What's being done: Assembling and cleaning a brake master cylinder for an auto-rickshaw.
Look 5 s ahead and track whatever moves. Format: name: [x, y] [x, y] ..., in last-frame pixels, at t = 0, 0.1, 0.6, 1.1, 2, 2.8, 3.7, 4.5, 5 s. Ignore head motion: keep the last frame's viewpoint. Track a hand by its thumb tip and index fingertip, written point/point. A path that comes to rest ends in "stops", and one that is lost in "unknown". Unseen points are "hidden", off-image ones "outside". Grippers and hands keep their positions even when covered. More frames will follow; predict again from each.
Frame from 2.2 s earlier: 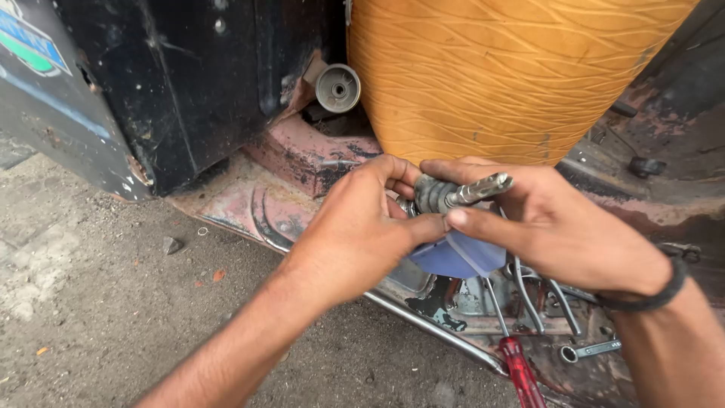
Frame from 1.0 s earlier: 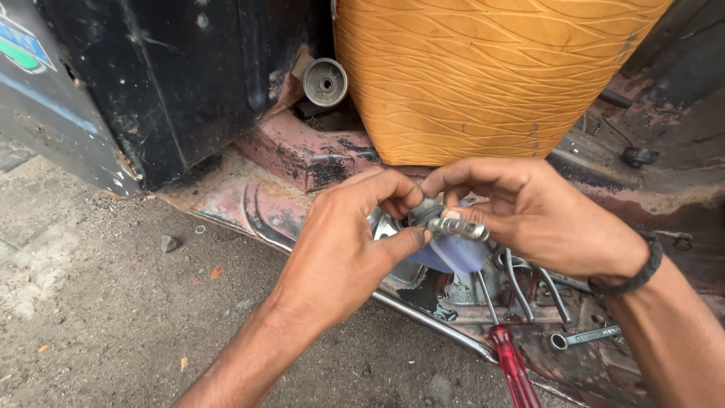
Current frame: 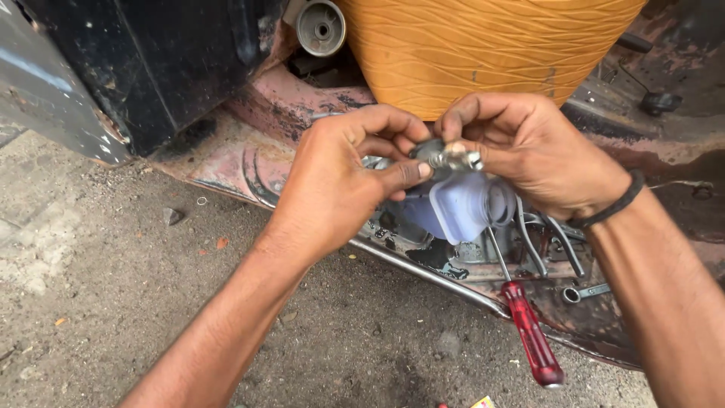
brake master cylinder with plastic reservoir: [444, 206] [442, 198] [431, 198] [428, 200] [398, 179] [385, 186] stops
pushrod with black rubber boot: [445, 158] [441, 148] [428, 144] [424, 144] [337, 230] [322, 245] stops
dark patterned rag: hidden hidden hidden hidden hidden [366, 400] [352, 368] [396, 325] [362, 400]
left hand: [427, 173]/[428, 143] [427, 163]/[425, 134] [414, 155]/[413, 126] [412, 153]/[410, 132] [330, 225]/[337, 198] [216, 328]/[279, 311] [324, 364]/[328, 331] [325, 369]/[384, 365] [315, 350]/[348, 356]
right hand: [451, 160]/[438, 146] [447, 148]/[438, 132] [433, 131]/[419, 125] [433, 132]/[419, 125] [359, 229]/[340, 204] [381, 380]/[379, 375] [366, 343]/[355, 338] [408, 312]/[392, 315] [363, 377]/[358, 373]

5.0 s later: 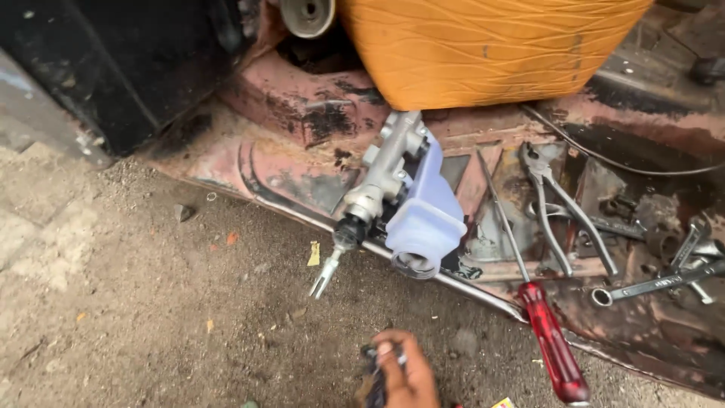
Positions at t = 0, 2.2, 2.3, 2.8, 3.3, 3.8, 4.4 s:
brake master cylinder with plastic reservoir: [406, 193] [407, 163] [411, 163] [326, 257] [366, 299] [367, 300] [365, 293]
pushrod with black rubber boot: [338, 254] [350, 179] [357, 155] [192, 272] [332, 321] [337, 320] hidden
dark patterned rag: [379, 368] hidden hidden hidden outside stops
left hand: [332, 318]/[366, 325] [344, 193]/[329, 154] [350, 170]/[330, 141] [234, 290]/[206, 272] [313, 342]/[317, 319] [320, 332]/[334, 305] [357, 298]/[328, 305]
right hand: [381, 347]/[376, 342] [453, 320]/[459, 301] [438, 310]/[462, 276] [326, 288]/[395, 134] [373, 322]/[364, 259] [374, 315]/[361, 259] [385, 325]/[387, 263]

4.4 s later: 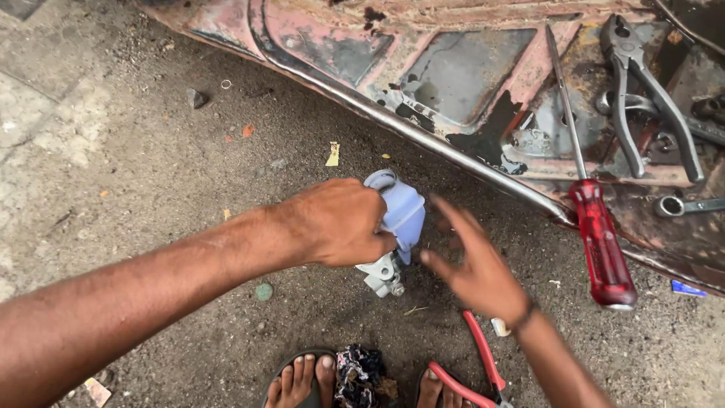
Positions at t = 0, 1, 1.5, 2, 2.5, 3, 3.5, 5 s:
brake master cylinder with plastic reservoir: [393, 232] [376, 256] [372, 283] [368, 290] [390, 293] [413, 297] [414, 303] [397, 297]
pushrod with black rubber boot: hidden hidden [424, 225] [409, 216] [403, 236] [417, 223] [424, 223] [371, 262]
red-handled circlip pliers: [478, 372] [478, 372] [478, 372] [478, 372] [478, 372] [478, 372] [473, 386] [445, 302]
left hand: [388, 238]/[355, 241] [469, 235]/[421, 240] [439, 260]/[398, 232] [445, 219]/[396, 227] [433, 226]/[402, 208] [441, 207]/[412, 232] [438, 216]/[425, 225] [414, 259]/[397, 246]
right hand: [413, 269]/[422, 204] [402, 271]/[434, 237] [420, 269]/[433, 220] [342, 329]/[384, 268] [401, 344]/[421, 311] [449, 347]/[465, 292] [479, 402]/[467, 358] [404, 320]/[425, 282]

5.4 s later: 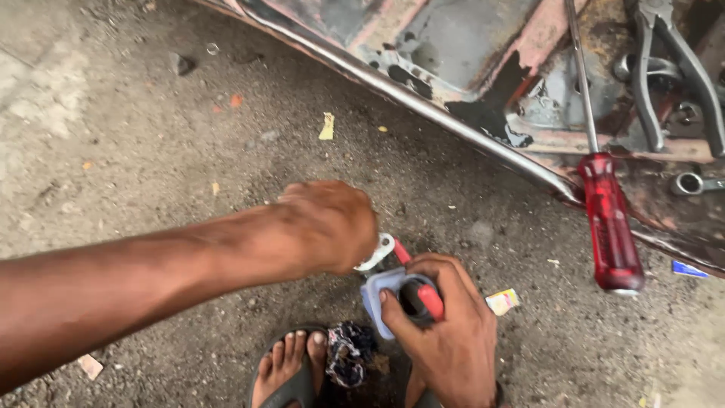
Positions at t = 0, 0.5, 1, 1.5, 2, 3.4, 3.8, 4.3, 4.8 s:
brake master cylinder with plastic reservoir: [387, 288] [386, 286] [389, 282] [391, 288] [386, 285] [390, 297] [388, 292] [388, 287] [386, 303]
pushrod with black rubber boot: [359, 251] [358, 249] [360, 246] [363, 244] [365, 241] [381, 249] [384, 246] hidden hidden
red-handled circlip pliers: [424, 289] [425, 284] [436, 282] [470, 305] [561, 333] [391, 224] [408, 216] [424, 207] [298, 225]
left hand: [361, 249]/[338, 258] [372, 215]/[361, 226] [381, 242]/[356, 240] [389, 231]/[347, 240] [390, 214]/[352, 230] [417, 206]/[392, 208] [415, 199]/[391, 220] [412, 201]/[394, 220] [396, 213]/[379, 233]
right hand: [389, 297]/[417, 274] [393, 289]/[419, 275] [403, 280]/[424, 271] [446, 306]/[469, 287] [620, 355]/[632, 316] [615, 285]/[468, 130] [563, 272]/[475, 160] [616, 267]/[472, 168] [399, 216]/[404, 103]

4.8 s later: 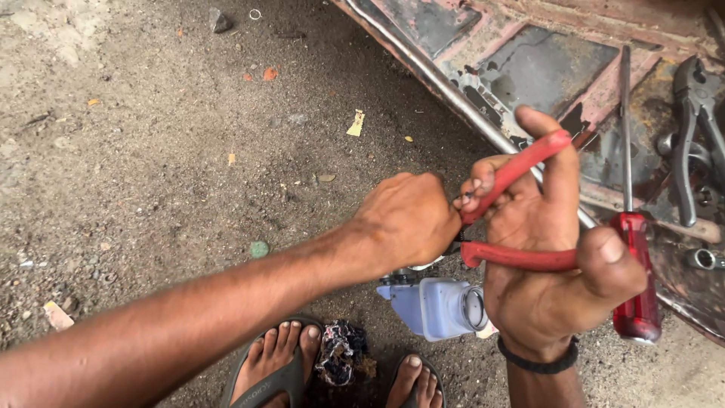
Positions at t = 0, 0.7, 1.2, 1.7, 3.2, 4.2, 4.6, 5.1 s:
brake master cylinder with plastic reservoir: [428, 297] [416, 300] [414, 297] [430, 291] [426, 294] [409, 302] [401, 302] [400, 305]
pushrod with black rubber boot: hidden hidden hidden hidden hidden [416, 235] [408, 231] [392, 238]
red-handled circlip pliers: [507, 221] [494, 220] [510, 231] [524, 214] [526, 206] [537, 231] [518, 227] [552, 307]
left hand: [453, 213]/[425, 229] [433, 199]/[417, 200] [438, 196]/[419, 195] [443, 192]/[429, 194] [458, 201]/[430, 204] [428, 201]/[420, 209] [417, 207]/[415, 212] [410, 206]/[390, 221]
right hand: [618, 229]/[532, 116] [582, 223]/[508, 130] [637, 288]/[536, 182] [614, 217]/[540, 148] [608, 187]/[529, 171] [633, 203]/[540, 190] [608, 201]/[523, 185] [536, 368]/[527, 214]

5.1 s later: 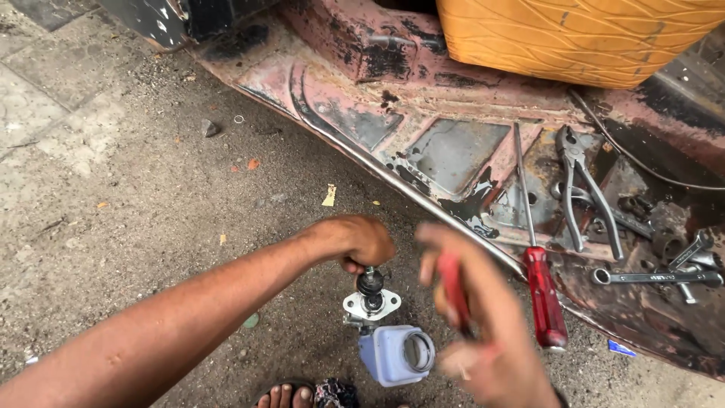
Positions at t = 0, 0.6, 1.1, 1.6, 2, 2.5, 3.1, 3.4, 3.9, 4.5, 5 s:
brake master cylinder with plastic reservoir: [385, 338] [393, 324] [401, 323] [394, 288] [385, 284] [421, 299] [415, 295] [418, 301] [422, 300] [426, 303] [416, 305]
pushrod with black rubber boot: [369, 278] [372, 288] [364, 288] [356, 288] [345, 282] [371, 296] [496, 140] [477, 108] stops
red-handled circlip pliers: [457, 297] [438, 345] [440, 342] [430, 290] [429, 278] [470, 311] [462, 302] [465, 305] [470, 306] [473, 308] [466, 312]
small dark piston: hidden hidden hidden hidden hidden [395, 287] [386, 287] [388, 291] [401, 287] [404, 283] [388, 259]
left hand: [384, 250]/[368, 265] [397, 273]/[371, 280] [337, 308]/[328, 292] [345, 302]/[326, 291] [343, 295]/[319, 295] [365, 322]/[356, 311] [473, 161]/[478, 125] [409, 271]/[414, 246] [394, 299]/[398, 275] [363, 291]/[393, 262] [373, 259]/[377, 242]
right hand: [445, 339]/[438, 237] [402, 350]/[427, 310] [405, 343]/[430, 302] [395, 290]/[428, 262] [394, 278]/[418, 255] [439, 302]/[457, 284] [428, 300]/[454, 279] [431, 300]/[457, 280] [433, 300]/[461, 281] [438, 303]/[467, 285] [430, 313]/[457, 291]

